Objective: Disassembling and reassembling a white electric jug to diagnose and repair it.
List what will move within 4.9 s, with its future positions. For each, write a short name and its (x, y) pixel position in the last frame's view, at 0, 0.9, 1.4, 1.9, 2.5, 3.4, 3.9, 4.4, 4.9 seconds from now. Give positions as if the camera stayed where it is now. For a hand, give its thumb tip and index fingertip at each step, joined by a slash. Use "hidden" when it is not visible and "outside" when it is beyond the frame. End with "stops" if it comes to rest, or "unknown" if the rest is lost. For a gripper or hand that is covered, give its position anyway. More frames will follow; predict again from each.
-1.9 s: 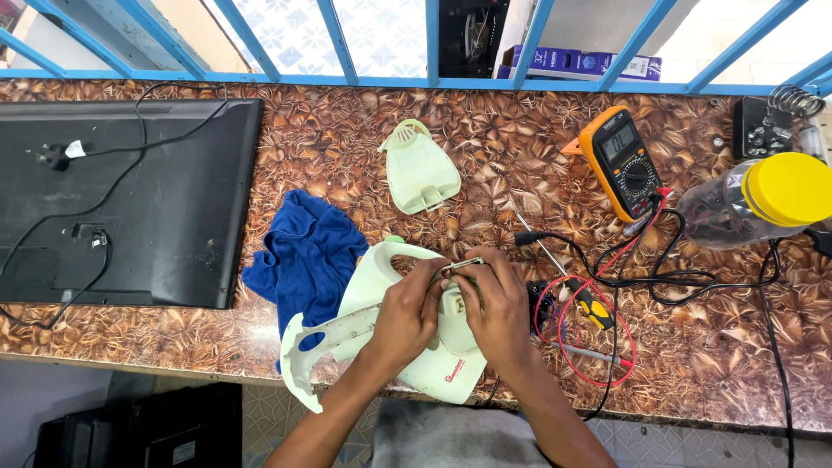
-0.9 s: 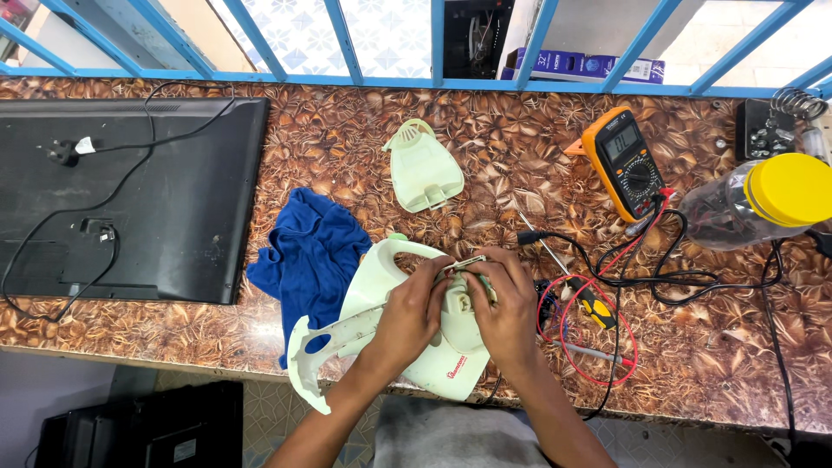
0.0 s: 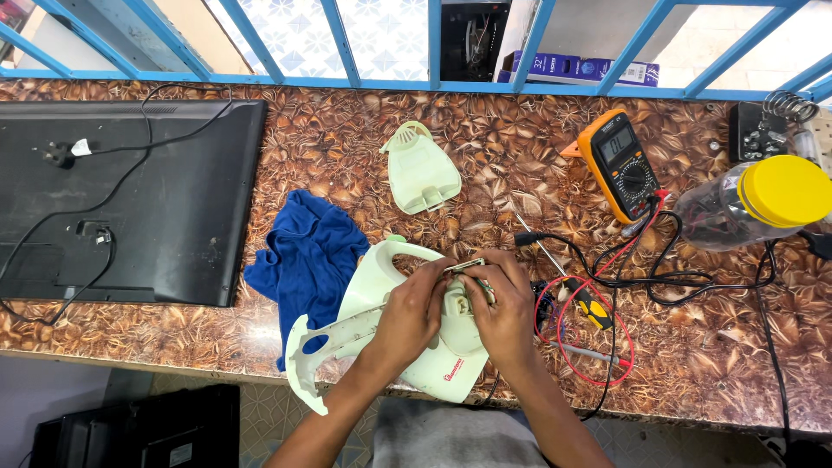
curved white handle cover: (374, 324) (375, 328) (376, 326) (391, 303) (390, 298) (394, 303) stops
left hand: (447, 279)/(457, 260) (443, 284)/(457, 264) (447, 286)/(461, 264) (456, 280)/(475, 244) (464, 274)/(473, 255) (467, 275)/(477, 258) (470, 279)/(478, 254) (465, 279)/(478, 257) (463, 281)/(478, 258)
right hand: (462, 276)/(466, 274) (465, 276)/(467, 276) (462, 280)/(463, 281) (473, 287)/(476, 255) (486, 272)/(500, 262) (484, 284)/(481, 281) (479, 282)/(479, 278) (480, 275)/(480, 274) (480, 273)/(483, 274)

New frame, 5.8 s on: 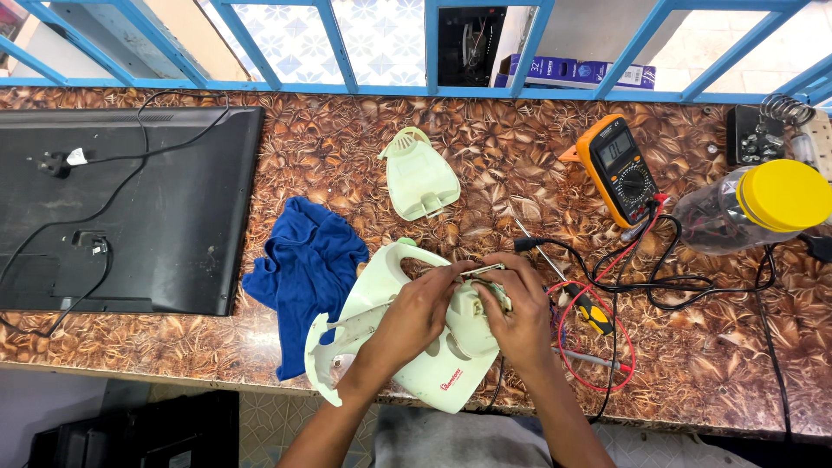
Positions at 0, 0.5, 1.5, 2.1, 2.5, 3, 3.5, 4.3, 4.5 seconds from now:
curved white handle cover: (393, 313) (393, 313) (389, 317) (390, 317) (388, 319) (386, 320) (383, 320) (476, 258) (502, 237)
left hand: (457, 285)/(473, 263) (462, 289)/(474, 262) (463, 287)/(471, 265) (456, 290)/(464, 270) (452, 294)/(461, 276) (452, 296)/(462, 280) (451, 295)/(459, 277) (396, 268)/(369, 241) (398, 275)/(383, 275)
right hand: (475, 283)/(481, 279) (479, 283)/(478, 285) (475, 284)/(476, 287) (469, 286)/(461, 262) (468, 284)/(460, 267) (470, 287)/(460, 272) (466, 287)/(457, 268) (533, 293)/(537, 275) (543, 306)/(548, 281)

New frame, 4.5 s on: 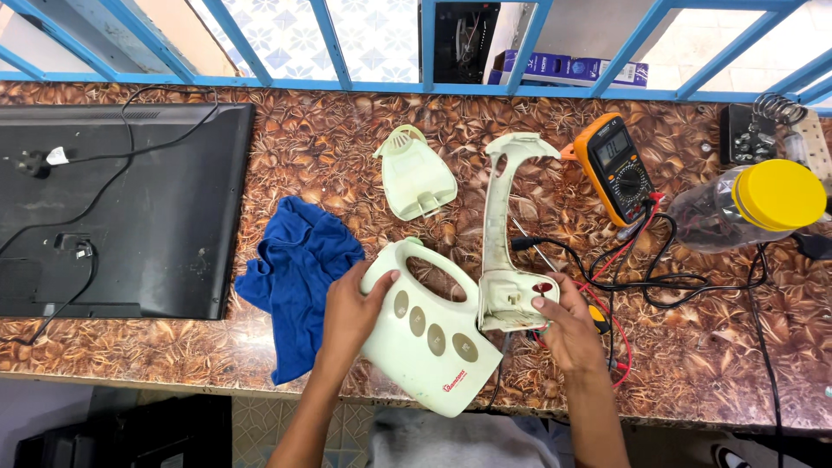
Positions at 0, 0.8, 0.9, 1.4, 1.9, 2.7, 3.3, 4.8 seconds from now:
white electric jug body: (426, 330) (417, 339) (416, 337) (410, 351) (411, 360) (403, 363) (408, 326) (421, 321)
curved white handle cover: (498, 234) (522, 236) (482, 239) (425, 291) (433, 313) (407, 349) (421, 319) (428, 317)
left hand: (395, 274)/(379, 274) (375, 341)/(366, 344) (369, 343)/(355, 353) (342, 355)/(333, 373) (338, 351)/(330, 369) (318, 330)/(345, 337) (315, 317)/(342, 322) (472, 436)/(438, 359)
right hand: (540, 303)/(545, 278) (555, 304)/(535, 273) (541, 308)/(521, 282) (488, 365)/(478, 334) (487, 360)/(495, 314) (486, 412)/(462, 358) (499, 355)/(469, 329) (508, 346)/(482, 329)

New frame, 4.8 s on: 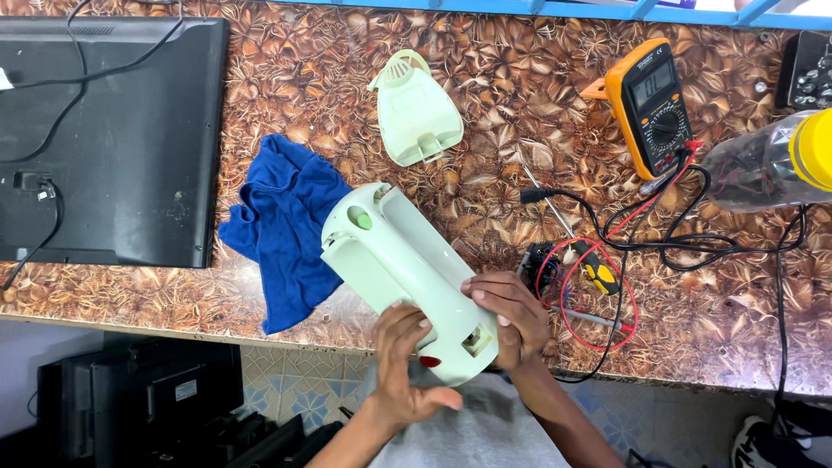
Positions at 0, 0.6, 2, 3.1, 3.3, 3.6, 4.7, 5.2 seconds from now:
white electric jug body: (410, 283) (410, 280) (409, 284) (396, 281) stops
left hand: (457, 408)/(426, 326) (461, 370)/(429, 341) (470, 397)/(432, 340) (433, 337)/(381, 283) (435, 337)/(382, 282) (398, 337)/(382, 285) (389, 215)/(409, 201) (381, 212)/(397, 219)
right hand: (502, 319)/(475, 298) (503, 318)/(480, 305) (502, 310)/(471, 301) (482, 315)/(456, 303) (474, 312)/(455, 291) (414, 311)/(434, 262) (404, 302)/(424, 255) (433, 311)/(429, 261)

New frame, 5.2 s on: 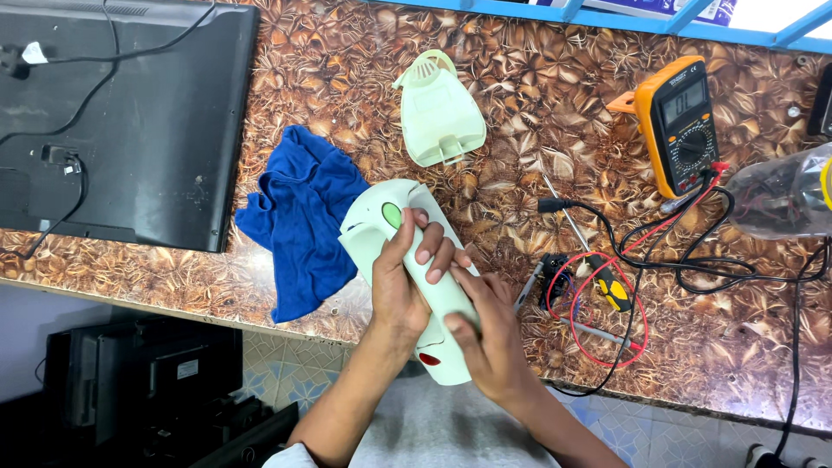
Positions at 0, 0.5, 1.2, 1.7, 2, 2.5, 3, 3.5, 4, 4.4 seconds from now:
white electric jug body: (411, 277) (412, 279) (409, 276) (407, 280) (407, 313) (431, 292) (454, 285) stops
curved white handle cover: (426, 274) (425, 280) (417, 274) (452, 299) (511, 312) (520, 269) (529, 242) (520, 234) stops
white jug lid: (441, 118) (441, 118) (441, 118) (441, 118) (441, 118) (441, 118) (441, 118) (442, 120) (407, 91) (375, 283)
left hand: (407, 214)/(424, 223) (399, 218)/(417, 228) (404, 227)/(401, 228) (472, 281)/(461, 280) (546, 283)/(520, 295) (546, 312)/(522, 276) unknown
right hand: (454, 318)/(451, 267) (496, 322)/(472, 300) (446, 339)/(485, 291) (470, 363)/(508, 312) (523, 357)/(552, 289) (512, 284)/(502, 230) (519, 255)/(510, 202) (565, 305)/(561, 273) (570, 310)/(565, 282) (518, 312)/(556, 242)

